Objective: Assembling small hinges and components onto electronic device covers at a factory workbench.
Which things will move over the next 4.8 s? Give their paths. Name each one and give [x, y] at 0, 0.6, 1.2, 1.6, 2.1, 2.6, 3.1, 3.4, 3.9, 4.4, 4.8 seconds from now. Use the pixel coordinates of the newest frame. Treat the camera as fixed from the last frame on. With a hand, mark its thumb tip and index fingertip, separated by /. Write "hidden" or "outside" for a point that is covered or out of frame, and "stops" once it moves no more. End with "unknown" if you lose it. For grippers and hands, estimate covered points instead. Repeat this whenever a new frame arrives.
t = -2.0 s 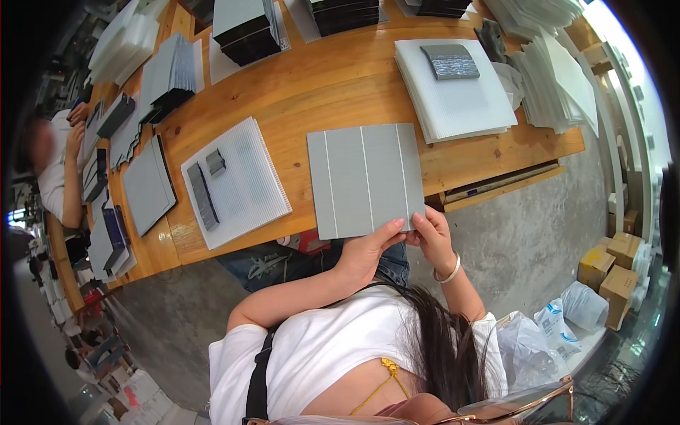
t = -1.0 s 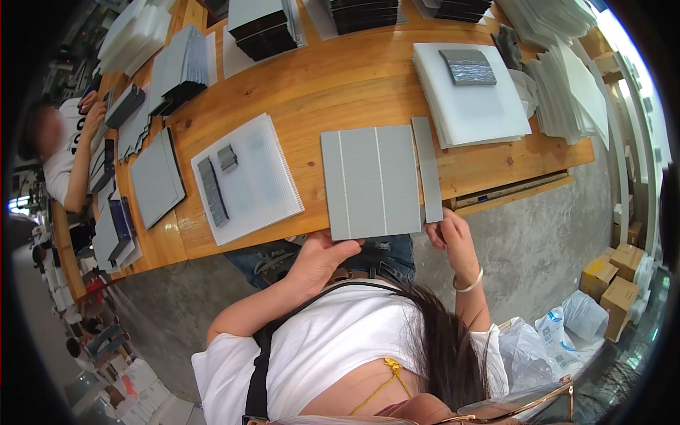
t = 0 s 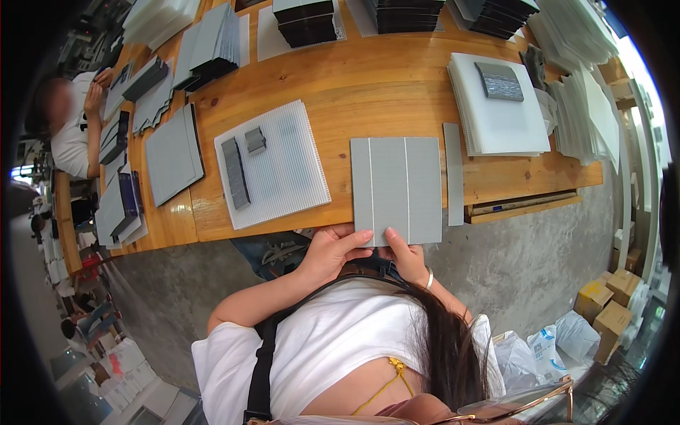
gray solar cell sheets with a white line: [403, 190] [405, 191] [408, 193] [405, 187] [431, 163] outside outside outside outside outside outside
left hand: [365, 233]/[372, 227] [361, 231]/[369, 226] [335, 259]/[347, 249] [382, 219]/[375, 180] [404, 186]/[401, 149] [336, 198]/[335, 171] [314, 205]/[312, 192] [320, 201]/[319, 191] [321, 200]/[321, 190] [341, 224]/[348, 207] [346, 253]/[352, 251]
right hand: [388, 230]/[382, 234] [388, 229]/[380, 235] [390, 238]/[383, 245] [387, 247]/[380, 233] [479, 198]/[468, 164] [556, 22]/[543, 14] outside outside outside outside [491, 214]/[493, 217]

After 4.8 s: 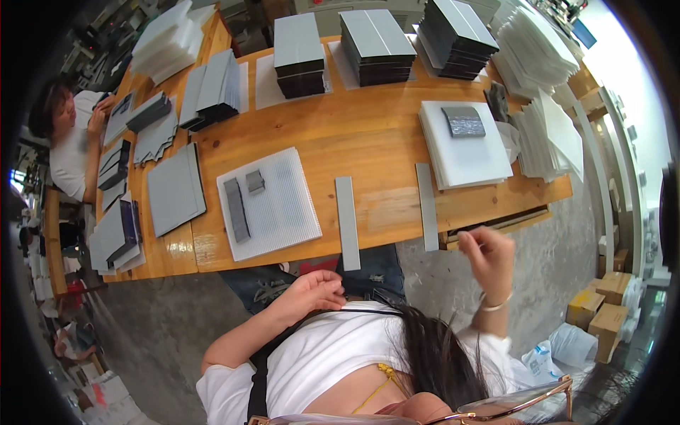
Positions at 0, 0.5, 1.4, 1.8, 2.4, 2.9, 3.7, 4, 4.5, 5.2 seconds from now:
narrow gray strips: [347, 223] [349, 225] [359, 245] [367, 239] [394, 218] [391, 203] [379, 208] [378, 209] [381, 209] [374, 211]
narrow gray strips: [427, 206] [428, 207] [364, 236] [370, 238] [395, 217] [393, 202] [380, 207] [379, 208] [382, 208] [375, 210]
left hand: [336, 282]/[341, 282] [352, 263]/[362, 260] [352, 270]/[358, 264] [347, 262]/[347, 247] [369, 234]/[371, 224] [380, 212]/[372, 203] [372, 224]/[379, 196] [372, 224]/[374, 200] [376, 226]/[375, 198] [370, 215]/[374, 202]
right hand: [463, 237]/[466, 240] [437, 243]/[431, 244] [389, 204]/[386, 189] [405, 226]/[399, 212] [411, 222]/[432, 170] [381, 205]/[422, 162] [371, 222]/[379, 182] [369, 225]/[382, 176] [369, 217]/[382, 176] [367, 215]/[372, 190]

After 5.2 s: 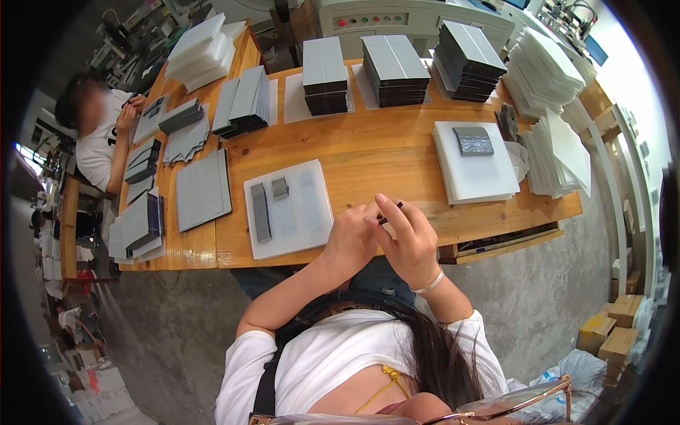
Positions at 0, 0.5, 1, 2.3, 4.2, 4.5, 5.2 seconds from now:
narrow gray strips: [386, 217] [323, 223] [308, 228] [304, 231] [306, 231] [301, 231] [289, 238]
narrow gray strips: [387, 217] [323, 221] [308, 226] [304, 229] [306, 229] [301, 229] [289, 237]
bunch of small gray chips: hidden hidden hidden [378, 233] [369, 226] [364, 225] [349, 220]
left hand: [383, 224]/[387, 213] [372, 233]/[369, 224] [353, 235]/[351, 221] [359, 241]/[352, 231] [357, 233]/[353, 222] [350, 231]/[346, 220] [338, 224]/[333, 217]
right hand: [380, 220]/[384, 196] [381, 238]/[383, 219] [367, 236]/[368, 226] [371, 243]/[375, 232] [366, 239]/[367, 223] [362, 238]/[362, 221] [347, 235]/[349, 215]

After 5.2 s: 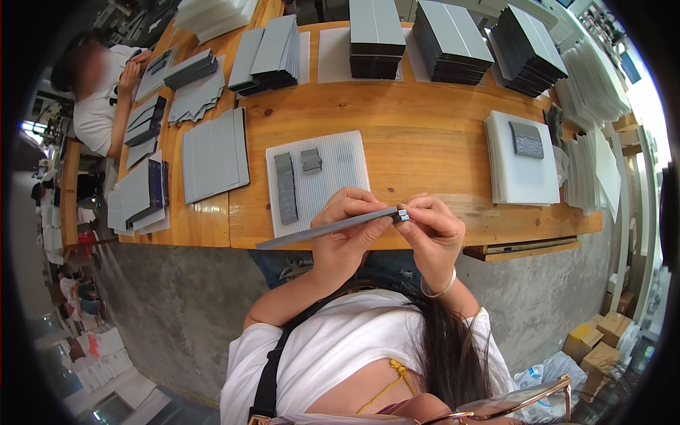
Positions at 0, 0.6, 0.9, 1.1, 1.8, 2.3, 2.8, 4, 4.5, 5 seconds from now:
narrow gray strips: [326, 228] [298, 233] [257, 232] [227, 230] [237, 225] [255, 226] [256, 228] [261, 237] [264, 238] [255, 232]
narrow gray strips: [326, 227] [298, 231] [257, 230] [227, 228] [236, 224] [255, 225] [256, 226] [261, 235] [264, 236] [254, 230]
bunch of small gray chips: [401, 216] [370, 226] [347, 203] [319, 187] [315, 173] [304, 175] stops
left hand: [387, 218]/[383, 209] [355, 229]/[348, 213] [304, 224]/[297, 210] [266, 219]/[258, 205] [279, 217]/[273, 205] [296, 219]/[293, 207] [293, 223]/[292, 207] [296, 222]/[290, 213] [304, 228]/[297, 218] [288, 224]/[285, 210]
right hand: [394, 230]/[400, 209] [369, 239]/[369, 219] [352, 213]/[349, 190] [334, 191]/[328, 177] [330, 182]/[321, 167] [309, 221]/[307, 204] [319, 222]/[317, 212] [315, 228]/[310, 211] [315, 233]/[310, 212] [327, 218]/[323, 200]

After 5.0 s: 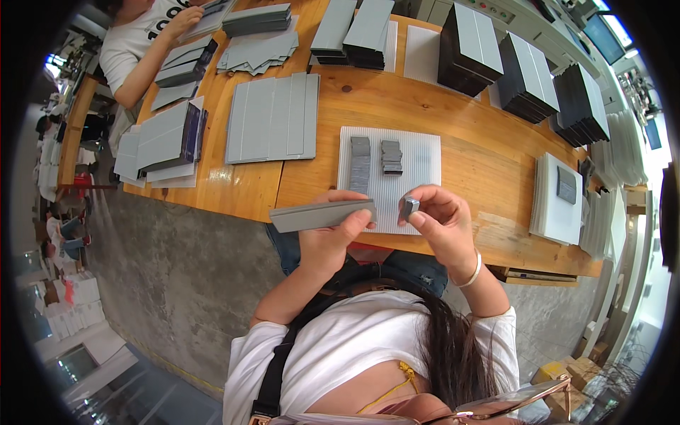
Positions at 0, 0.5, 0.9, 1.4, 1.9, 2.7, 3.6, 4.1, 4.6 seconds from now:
narrow gray strips: [322, 215] [308, 209] [315, 210] [325, 215] [334, 221] [351, 223] [348, 225] [345, 222] [348, 229]
narrow gray strips: [322, 212] [308, 207] [315, 207] [325, 213] [334, 219] [351, 221] [348, 224] [345, 220] [348, 226]
bunch of small gray chips: [408, 209] [392, 179] stops
left hand: [365, 214]/[361, 198] [347, 206]/[342, 187] [355, 209]/[349, 190] [366, 215]/[361, 197] [376, 221]/[368, 202] [387, 227]/[383, 210] [391, 227]/[387, 215] [382, 223]/[380, 209] [389, 224]/[385, 210]
right hand: [409, 217]/[406, 197] [403, 188]/[402, 174] [528, 389]/[528, 387] [520, 423]/[520, 422] [483, 289]/[487, 274] [405, 228]/[403, 216] [398, 227]/[400, 209] [407, 229]/[405, 214] [398, 228]/[398, 208]

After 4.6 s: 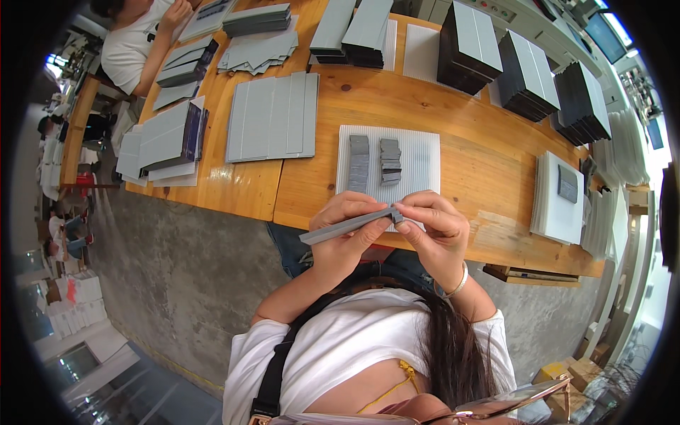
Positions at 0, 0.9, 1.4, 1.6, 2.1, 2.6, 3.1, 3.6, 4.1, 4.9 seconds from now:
narrow gray strips: [346, 226] [314, 209] [320, 211] [327, 212] [352, 220] [348, 218] [353, 222] [348, 216] [355, 221] [343, 215]
narrow gray strips: [346, 224] [314, 207] [320, 209] [327, 210] [352, 218] [348, 215] [353, 220] [348, 214] [355, 219] [343, 213]
bunch of small gray chips: [396, 215] [389, 192] stops
left hand: [387, 222]/[383, 208] [349, 206]/[341, 189] [355, 209]/[348, 191] [363, 211]/[357, 193] [379, 220]/[376, 204] [377, 218]/[375, 205] [385, 224]/[382, 210] [376, 218]/[373, 206] [383, 224]/[380, 210] [367, 217]/[361, 202]
right hand: [396, 226]/[396, 206] [401, 201]/[396, 187] [401, 199]/[395, 178] [397, 206]/[393, 181] [394, 224]/[394, 210] [397, 223]/[396, 211] [393, 226]/[394, 209] [400, 226]/[396, 210] [394, 227]/[395, 206] [404, 219]/[405, 198]

